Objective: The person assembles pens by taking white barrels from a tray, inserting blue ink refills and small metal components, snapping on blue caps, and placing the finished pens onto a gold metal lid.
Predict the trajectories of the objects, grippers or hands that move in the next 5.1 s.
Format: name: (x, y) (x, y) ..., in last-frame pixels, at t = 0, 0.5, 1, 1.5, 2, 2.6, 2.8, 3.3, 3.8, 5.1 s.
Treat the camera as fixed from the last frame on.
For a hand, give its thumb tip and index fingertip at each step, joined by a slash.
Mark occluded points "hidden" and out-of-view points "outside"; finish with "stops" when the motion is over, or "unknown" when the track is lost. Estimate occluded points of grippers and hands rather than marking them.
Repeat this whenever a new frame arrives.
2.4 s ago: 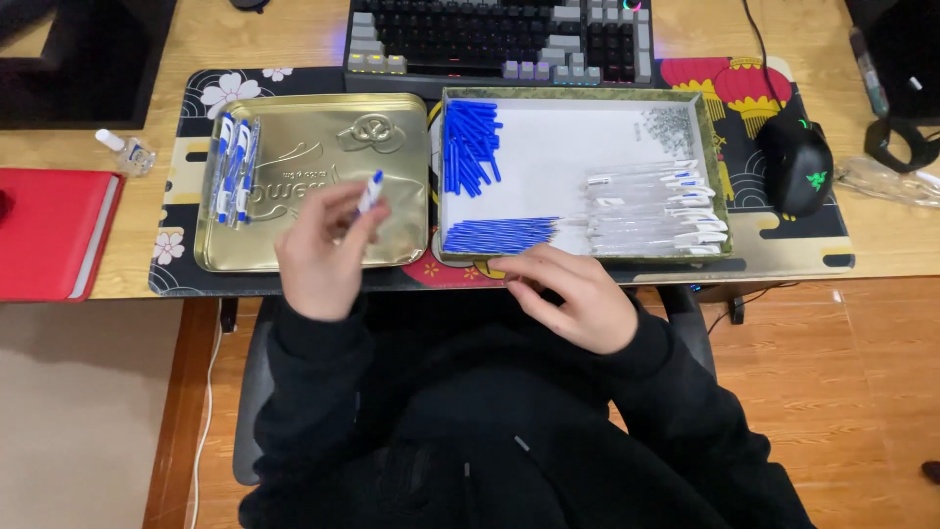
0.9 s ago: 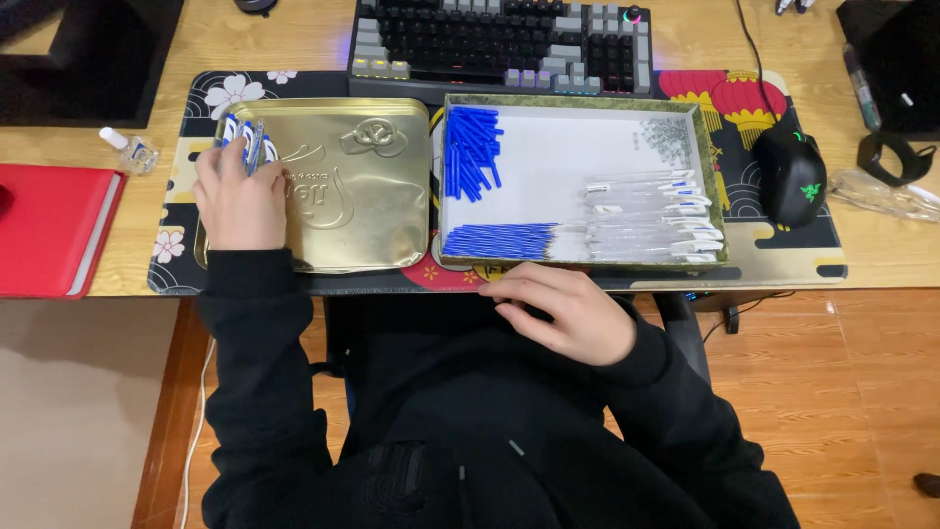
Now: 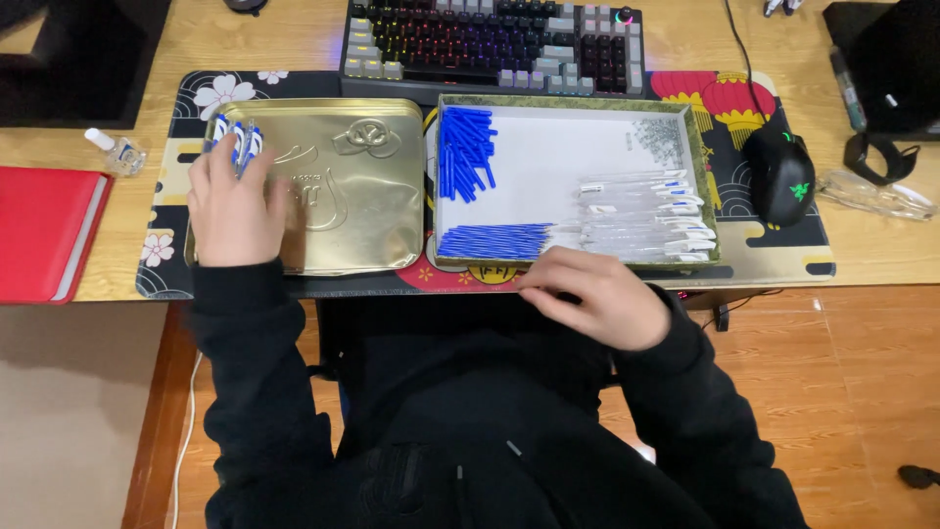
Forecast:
assembled blue and white pen: (248, 151) (250, 178) stops
clear pen barrel with white clip: hidden hidden hidden hidden (637, 180) (495, 281) (516, 288) (482, 256) (482, 272) (473, 284)
left hand: (281, 182)/(269, 156) (428, 269)/(442, 254) (403, 256)/(419, 244) (403, 257)/(420, 246) (407, 258)/(421, 245) (484, 293)/(485, 263) (475, 294)/(495, 278) (459, 279)/(465, 231) (472, 285)/(486, 255) (481, 292)/(498, 263)
right hand: (526, 294)/(515, 290) (635, 175)/(634, 173) (632, 181)/(632, 173) (633, 174)/(633, 169) (634, 170)/(633, 166) (512, 276)/(513, 268) (533, 267)/(515, 252) (622, 150)/(624, 139) (626, 144)/(629, 159) (511, 269)/(502, 263)

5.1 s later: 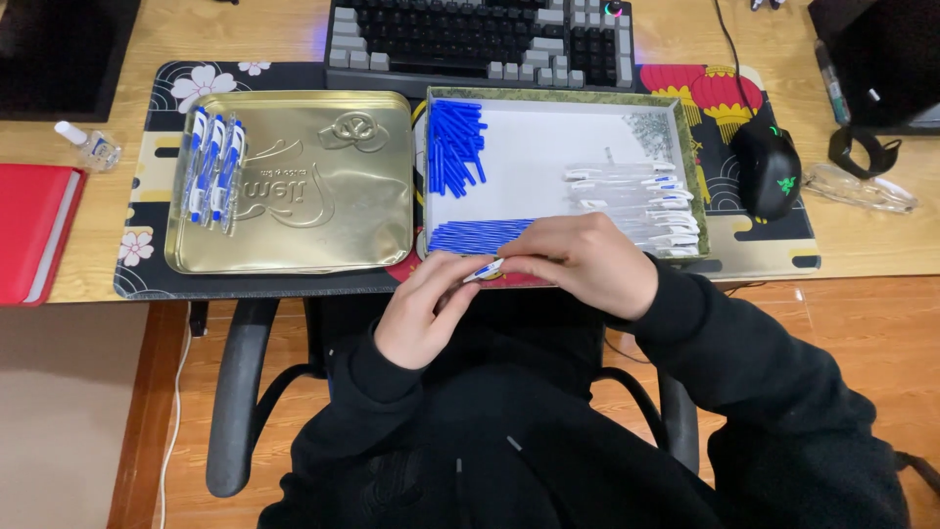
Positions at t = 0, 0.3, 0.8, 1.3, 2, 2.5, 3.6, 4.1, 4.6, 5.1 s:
clear pen barrel with white clip: (467, 278) (467, 273) (473, 277) (471, 278) (468, 285) (466, 285) (423, 280) stops
thin blue ink refill: hidden hidden hidden hidden hidden (487, 237) (489, 235) (462, 255) hidden hidden
blue plastic pen cap: hidden hidden hidden hidden hidden hidden hidden hidden (475, 172) (492, 144)
left hand: (475, 286)/(492, 256) (469, 283)/(485, 256) (472, 287)/(490, 260) (471, 288)/(490, 261) (479, 291)/(489, 272) (476, 291)/(488, 267) (451, 270)/(451, 263) (460, 270)/(456, 253) (456, 271)/(455, 253) (448, 267)/(453, 248)
right hand: (505, 262)/(496, 257) (573, 451)/(506, 390) (598, 445)/(531, 401) (572, 494)/(507, 470) (482, 235)/(485, 224) (485, 230)/(488, 230) (535, 206)/(521, 194) (494, 235)/(481, 198) (480, 174)/(477, 167) (510, 163)/(503, 154)

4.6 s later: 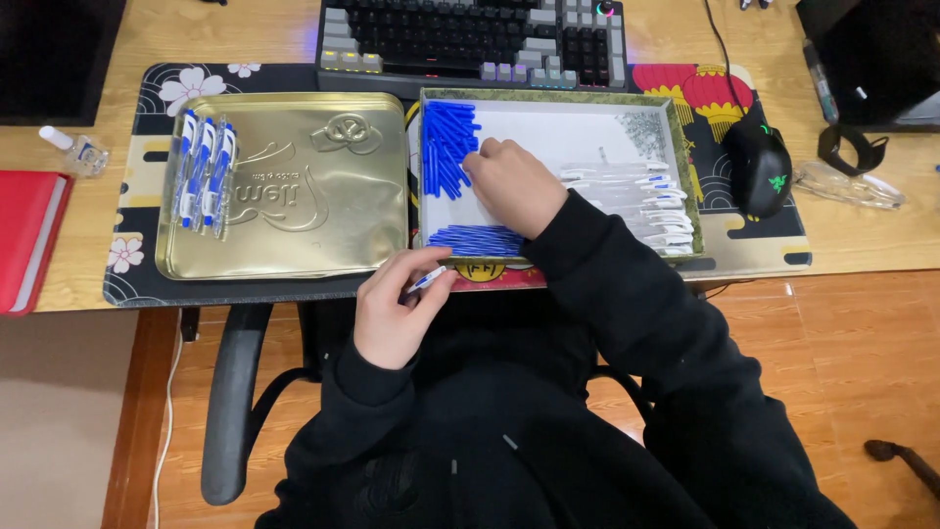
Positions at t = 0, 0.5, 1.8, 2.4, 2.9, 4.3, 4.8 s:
clear pen barrel with white clip: (420, 284) (421, 278) (450, 289) (453, 292) (455, 294) (365, 299) (321, 219)
blue plastic pen cap: (468, 172) (486, 144) (497, 274) (490, 278) (477, 284) (346, 255) (284, 247)
left hand: (452, 272)/(451, 254) (444, 268)/(448, 249) (473, 285)/(481, 267) (476, 288)/(482, 273) (474, 287)/(477, 275) (341, 266)/(378, 274) (314, 227)/(297, 221)
right hand: (474, 173)/(470, 166) (504, 162)/(496, 154) (495, 277)/(488, 271) (503, 280)/(503, 269) (483, 289)/(473, 284) (485, 295)/(465, 296) (489, 305)/(468, 303)

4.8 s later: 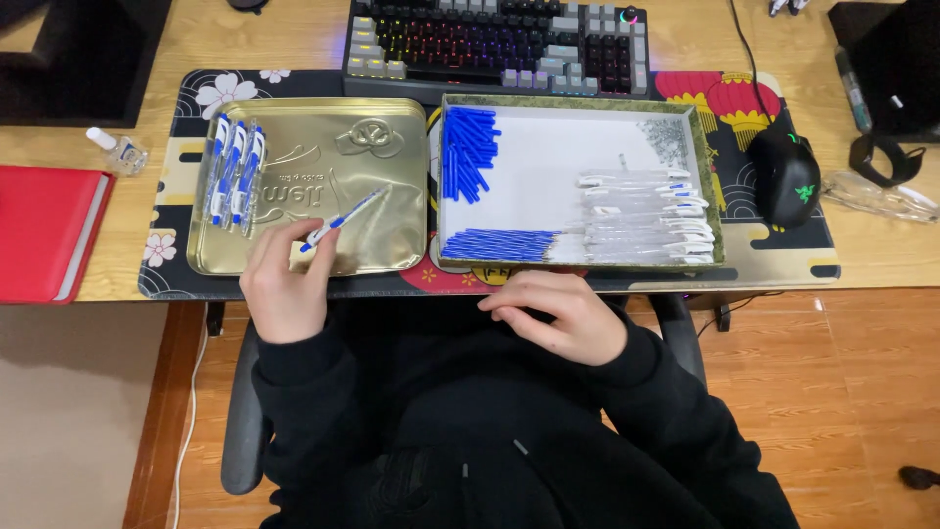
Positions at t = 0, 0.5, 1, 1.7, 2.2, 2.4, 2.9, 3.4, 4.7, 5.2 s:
clear pen barrel with white clip: (341, 220) (313, 190) (268, 181) stops
blue plastic pen cap: (305, 247) (284, 232) hidden hidden (256, 224) stops
clear pen barrel with white clip: hidden hidden hidden (629, 237) (638, 242) (555, 285) (508, 278) (488, 293) (459, 293) (453, 284)
left hand: (335, 228)/(319, 222) (288, 221)/(288, 211) (275, 209)/(266, 206) (275, 201)/(259, 197) (355, 228)/(359, 212) (503, 305)/(498, 264) (477, 302)/(471, 278) (469, 309)/(465, 286) (477, 288)/(472, 279) (471, 285)/(464, 273)
right hand: (501, 309)/(481, 306) (495, 318)/(477, 317) (562, 267)/(546, 261) (629, 239)/(628, 233) (620, 242)/(614, 228) (575, 291)/(568, 273) (635, 145)/(640, 152) (616, 150)/(618, 157) (489, 279)/(488, 276) (484, 240)/(492, 232)

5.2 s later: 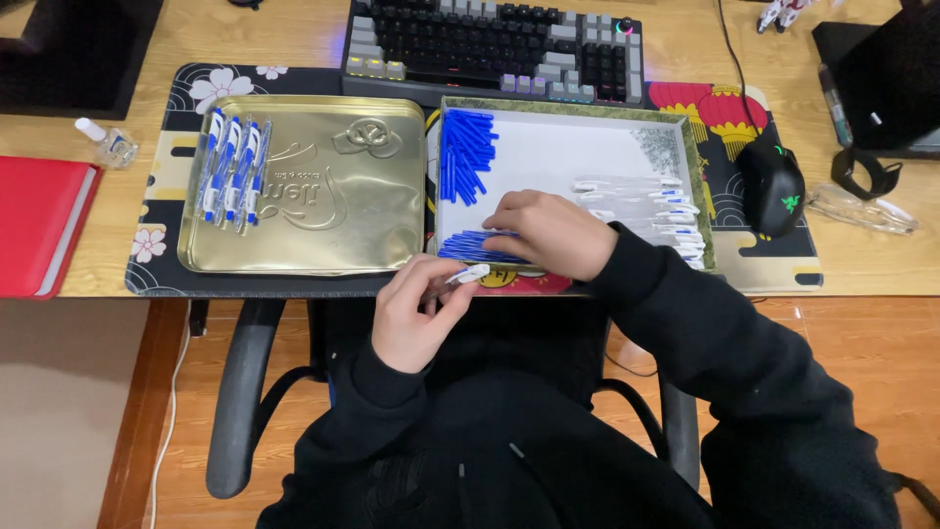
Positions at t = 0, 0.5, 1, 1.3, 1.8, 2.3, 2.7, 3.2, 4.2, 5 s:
clear pen barrel with white clip: (454, 282) (453, 280) (452, 276) (454, 271) (455, 277) (451, 273) (452, 276) (452, 276) (443, 283) (469, 314)
thin blue ink refill: hidden (488, 242) (508, 200) (519, 218) (532, 212) (478, 248) hidden hidden hidden hidden
blue plastic pen cap: hidden hidden hidden hidden hidden hidden hidden (468, 131) (500, 210) (526, 299)
left hand: (471, 283)/(465, 271) (470, 282)/(462, 269) (471, 277)/(472, 256) (465, 272)/(475, 244) (466, 278)/(479, 251) (465, 275)/(471, 239) (466, 278)/(473, 246) (464, 280)/(472, 249) (466, 279)/(472, 255) (501, 315)/(500, 299)
right hand: (483, 239)/(491, 232) (492, 236)/(492, 234) (512, 204)/(500, 141) (527, 211)/(531, 155) (550, 205)/(560, 172) (491, 240)/(489, 199) (492, 165)/(488, 165) (476, 134)/(472, 135) (521, 220)/(512, 205) (533, 300)/(522, 299)

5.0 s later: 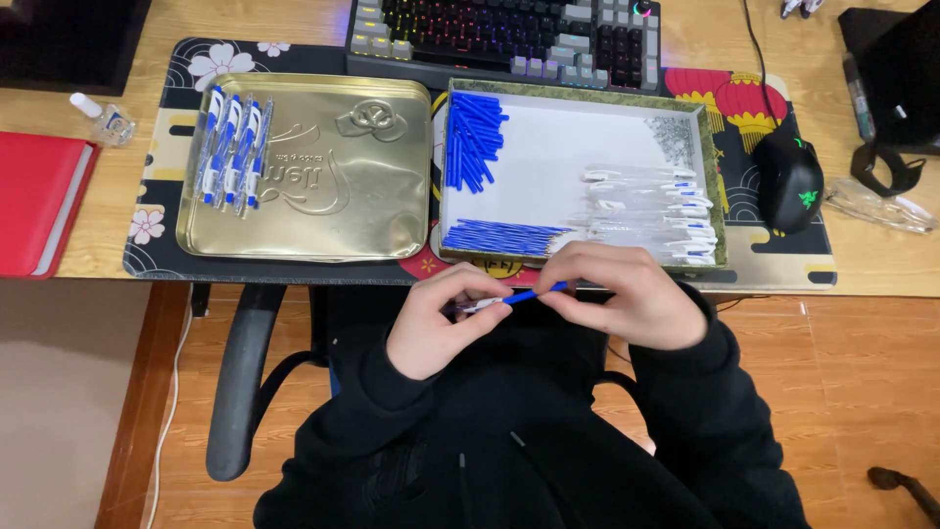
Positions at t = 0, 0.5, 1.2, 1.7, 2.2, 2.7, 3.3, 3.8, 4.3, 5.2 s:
clear pen barrel with white clip: (474, 306) (485, 304) (483, 302) (482, 304) (483, 305) (482, 305) (474, 301) (448, 300) (443, 304) (418, 275)
blue plastic pen cap: (535, 292) (539, 293) (526, 292) hidden hidden hidden hidden hidden hidden (385, 239)
left hand: (508, 307)/(507, 291) (516, 306)/(516, 289) (511, 300)/(516, 286) (511, 302)/(516, 288) (511, 304)/(516, 289) (510, 302)/(514, 290) (509, 296)/(510, 283) (444, 257)/(453, 310) (428, 255)/(439, 312) (392, 251)/(431, 236)
right hand: (542, 293)/(530, 291) (545, 295)/(532, 291) (543, 294)/(539, 290) (524, 301)/(514, 297) (523, 305)/(513, 301) (523, 306)/(512, 302) (524, 298)/(507, 295) (524, 316)/(498, 319) (518, 322)/(490, 328) (507, 335)/(481, 338)

